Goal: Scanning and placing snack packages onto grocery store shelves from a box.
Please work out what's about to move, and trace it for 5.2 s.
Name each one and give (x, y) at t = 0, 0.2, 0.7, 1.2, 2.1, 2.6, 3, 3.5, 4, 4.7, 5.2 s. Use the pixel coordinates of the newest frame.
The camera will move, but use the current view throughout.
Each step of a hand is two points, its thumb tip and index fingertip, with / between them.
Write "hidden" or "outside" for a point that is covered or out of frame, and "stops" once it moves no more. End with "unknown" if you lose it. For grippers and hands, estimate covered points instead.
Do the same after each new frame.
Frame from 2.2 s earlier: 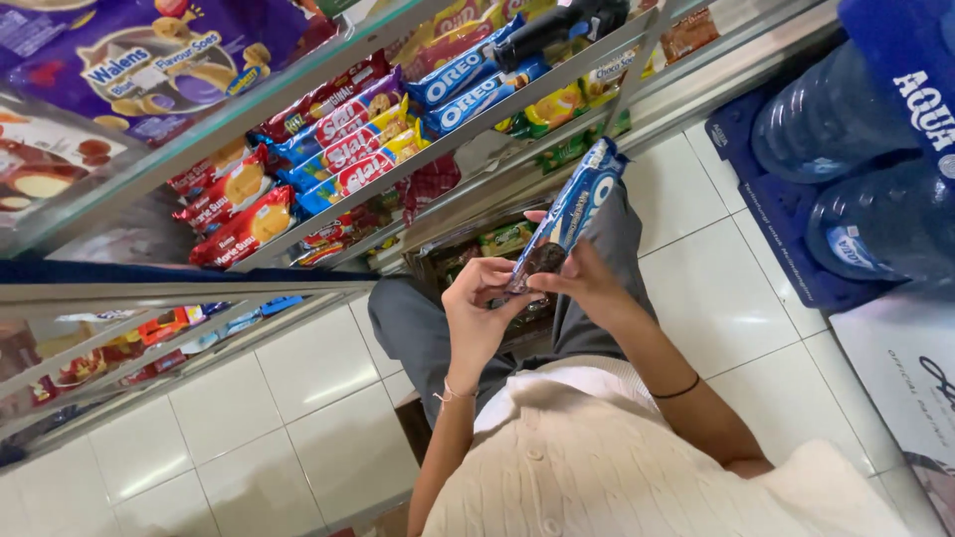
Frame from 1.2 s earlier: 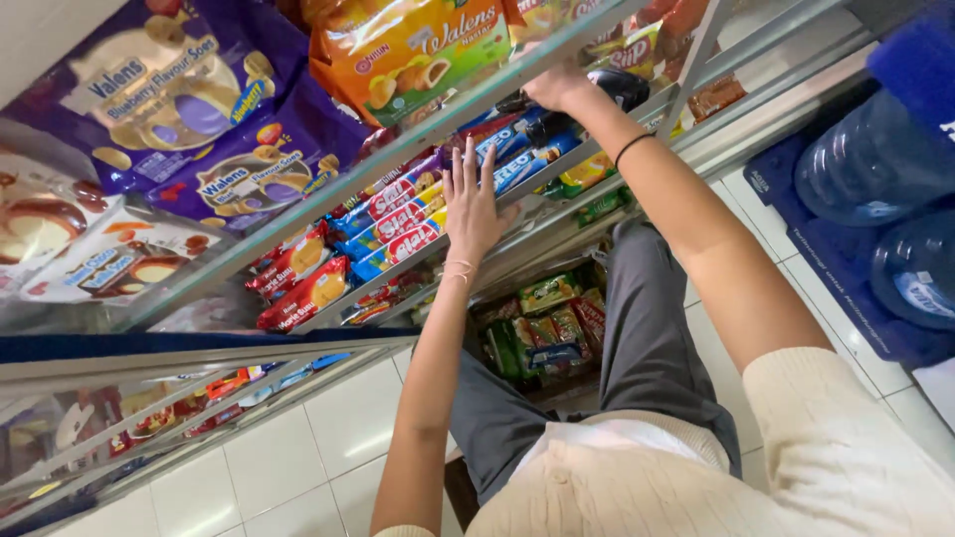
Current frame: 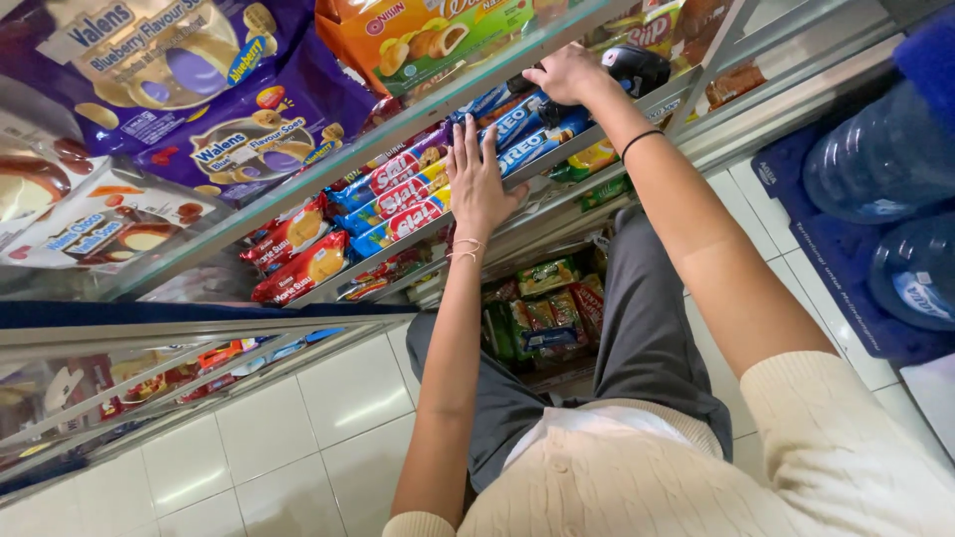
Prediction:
long blue Oreo pack: (492, 100) (489, 100) (495, 99) (499, 101) (489, 117) (475, 129) (486, 116) (480, 101) (500, 106) (496, 100) (495, 96)
left hand: (525, 187)/(488, 123) (526, 189)/(488, 123) (527, 188)/(490, 122) (528, 190)/(492, 125) (524, 191)/(492, 126) (508, 190)/(473, 127) (477, 136)/(465, 98) (479, 122)/(453, 95) (513, 138)/(472, 94) (515, 121)/(486, 84) (517, 122)/(500, 86)
right hand: (524, 72)/(537, 59) (530, 78)/(542, 72) (521, 80)/(535, 59) (539, 84)/(543, 58) (529, 96)/(525, 72) (529, 114)/(527, 85) (492, 120)/(485, 93) (515, 91)/(510, 65) (526, 80)/(523, 69) (523, 107)/(517, 62) (522, 105)/(514, 60)

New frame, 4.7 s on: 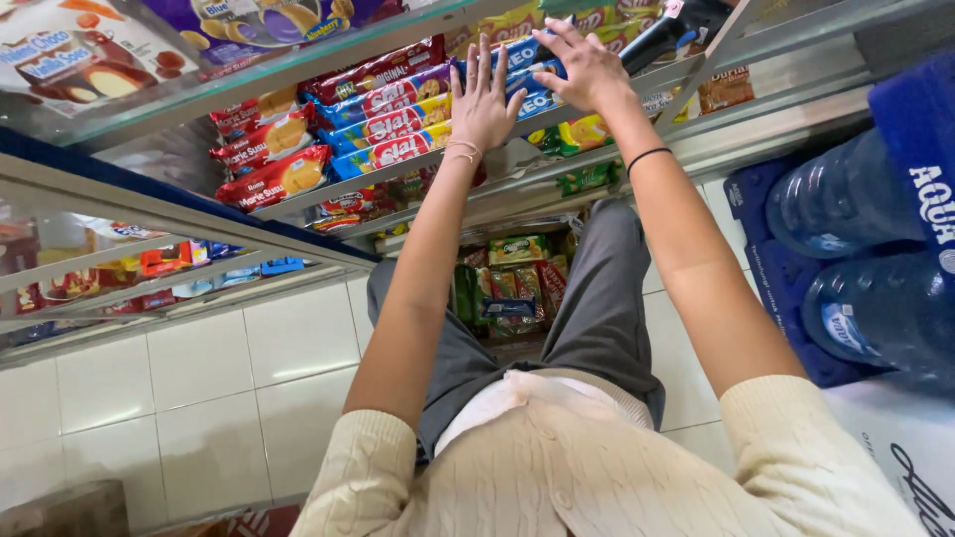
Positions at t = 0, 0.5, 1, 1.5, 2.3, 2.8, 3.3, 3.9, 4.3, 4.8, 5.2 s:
long blue Oreo pack: (515, 57) (513, 55) hidden hidden hidden hidden (565, 38) stops
blue and brown Oreo pack: (509, 309) (509, 309) (509, 309) (509, 309) (509, 309) (520, 338) (520, 361) (426, 351) (318, 526) outside outside
open cardboard box of small Oreo packs: hidden hidden hidden (389, 468) (389, 468) (389, 468) (389, 468) (389, 468) (389, 468) (407, 502) (423, 516)
left hand: (524, 92)/(502, 47) (526, 94)/(516, 53) (526, 105)/(505, 66) (510, 201)/(488, 152) (504, 343)/(483, 328) (509, 333)/(492, 327) (513, 348)/(508, 343) (399, 371)/(386, 357) (389, 452)/(397, 444) (458, 522)/outside (473, 529)/outside

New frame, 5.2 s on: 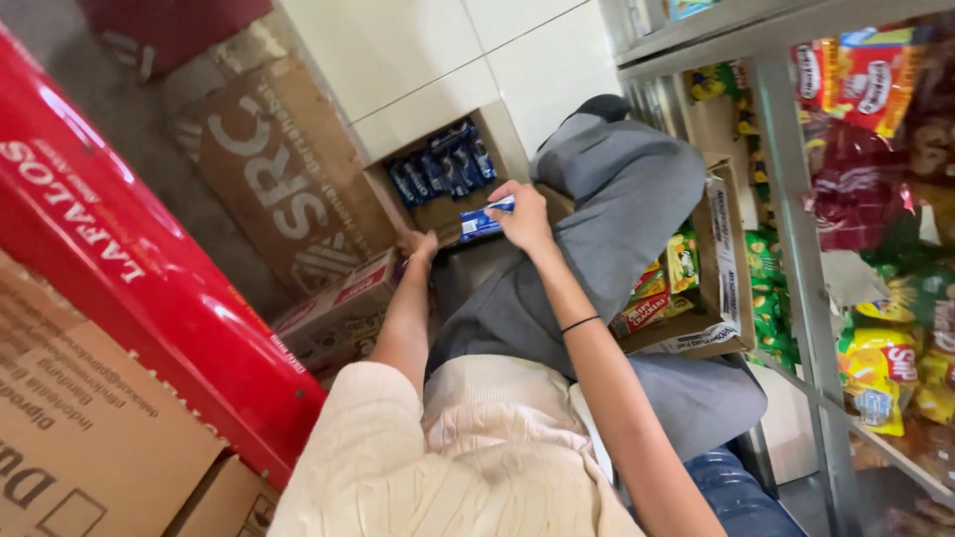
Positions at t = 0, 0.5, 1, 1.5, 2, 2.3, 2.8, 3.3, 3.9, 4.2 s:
blue and brown Oreo pack: (485, 221) (475, 211) (474, 214) (546, 273) (773, 473) outside outside outside outside outside
open cardboard box of small Oreo packs: (442, 173) (473, 177) (503, 169) (470, 107) (813, 184) outside (796, 410) (778, 388) (822, 371) (888, 440)
left hand: (432, 228)/(393, 227) (427, 221)/(413, 216) (455, 202)/(448, 202) (420, 163)/(414, 169) (592, 189)/(560, 214) (835, 348)/(794, 351) (769, 337)/(760, 320) (764, 322)/(772, 312) (793, 334)/(826, 312) (785, 455)/(815, 437)
right hand: (488, 212)/(495, 197) (498, 220)/(505, 210) (497, 227)/(506, 217) (554, 248)/(561, 243) (739, 438)/(738, 427) outside outside/(765, 529) outside/(800, 532) (790, 509)/(789, 497) (798, 484)/(792, 473)

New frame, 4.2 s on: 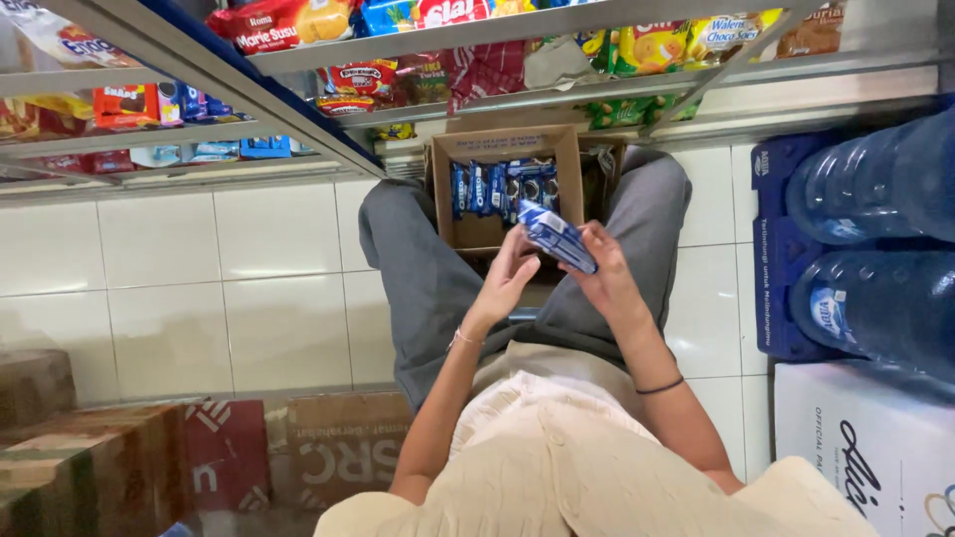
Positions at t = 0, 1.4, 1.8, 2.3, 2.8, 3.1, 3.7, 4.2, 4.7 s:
blue and brown Oreo pack: (557, 237) (458, 222) (476, 223) (506, 224) (548, 225) (607, 240) (657, 248) (643, 246) hidden
red cloth with white stripes: (486, 72) (516, 232) (492, 254) (485, 275) (540, 284) (556, 267) (561, 287) (573, 286) (601, 283)
left hand: (535, 257)/(530, 222) (461, 230)/(451, 215) (515, 248)/(483, 193) (525, 270)/(492, 197) (549, 299)/(518, 226) (556, 292)/(555, 252) (547, 314)/(573, 290) (525, 326)/(558, 311) (558, 364)/(558, 346)
right hand: (589, 231)/(583, 232) (576, 278)/(553, 263) (533, 295)/(537, 240) (510, 316)/(512, 254) (529, 315)/(571, 222) (550, 299)/(595, 240) (576, 322)/(598, 254) (587, 305)/(618, 244) (660, 287)/(650, 238)

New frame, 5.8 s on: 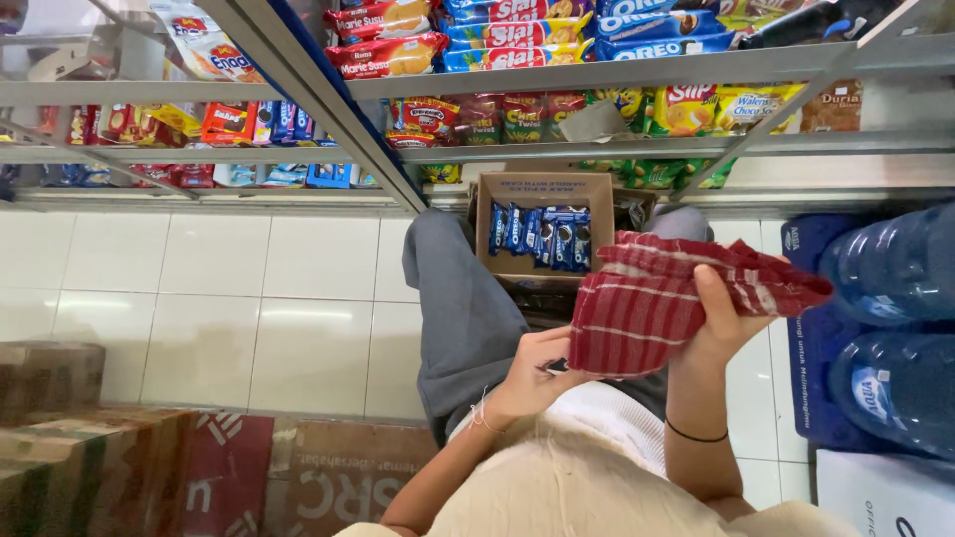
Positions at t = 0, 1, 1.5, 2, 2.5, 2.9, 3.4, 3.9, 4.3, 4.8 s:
blue and brown Oreo pack: hidden (591, 284) (565, 263) (560, 256) (635, 243) (567, 282) (477, 334) (528, 341) (534, 321) (542, 297)
red cloth with white stripes: (671, 298) (541, 318) (512, 313) (508, 314) (583, 293) (570, 320) (505, 375) (533, 331) (522, 368) (577, 336)
left hand: (597, 375)/(599, 358) (569, 355)/(571, 317) (471, 357)/(474, 331) (521, 332)/(524, 308) (526, 332)/(534, 313) (499, 327)/(487, 313) (457, 319)/(458, 313) (524, 329)/(516, 316) (502, 324)/(466, 294) (562, 342)/(544, 305)
right hand: (701, 273)/(760, 256) (538, 360)/(569, 266) (512, 362)/(517, 290) (512, 333)/(528, 256) (593, 302)/(601, 238) (607, 314)/(572, 279) (487, 372)/(519, 313) (585, 295)/(546, 259) (547, 350)/(545, 312) (606, 282)/(606, 276)

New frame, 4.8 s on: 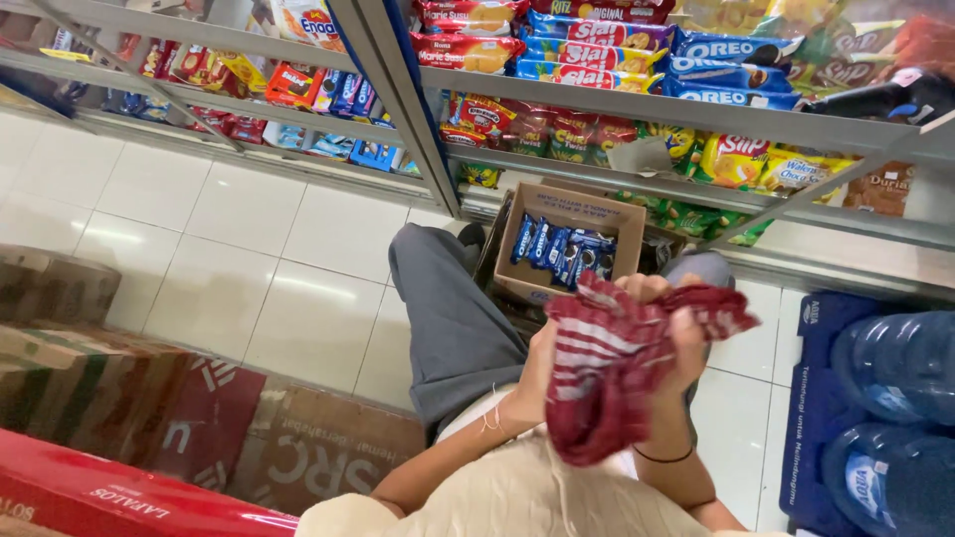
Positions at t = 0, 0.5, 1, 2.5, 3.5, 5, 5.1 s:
blue and brown Oreo pack: (594, 314) (606, 293) hidden (544, 336) (516, 313) (582, 291) (580, 297)
red cloth with white stripes: (627, 358) (580, 327) (559, 381) (657, 323) (553, 342) (619, 318) (619, 316)
left hand: (598, 363)/(588, 323) (585, 335)/(560, 297) (551, 336)/(520, 285) (584, 372)/(566, 315) (519, 328)/(515, 304) (594, 320)/(569, 269) (595, 315)/(566, 266)
right hand: (669, 312)/(668, 307) (566, 343)/(605, 291) (561, 394)/(582, 331) (647, 330)/(634, 305) (522, 347)/(519, 270) (616, 293)/(609, 235) (610, 290)/(608, 241)

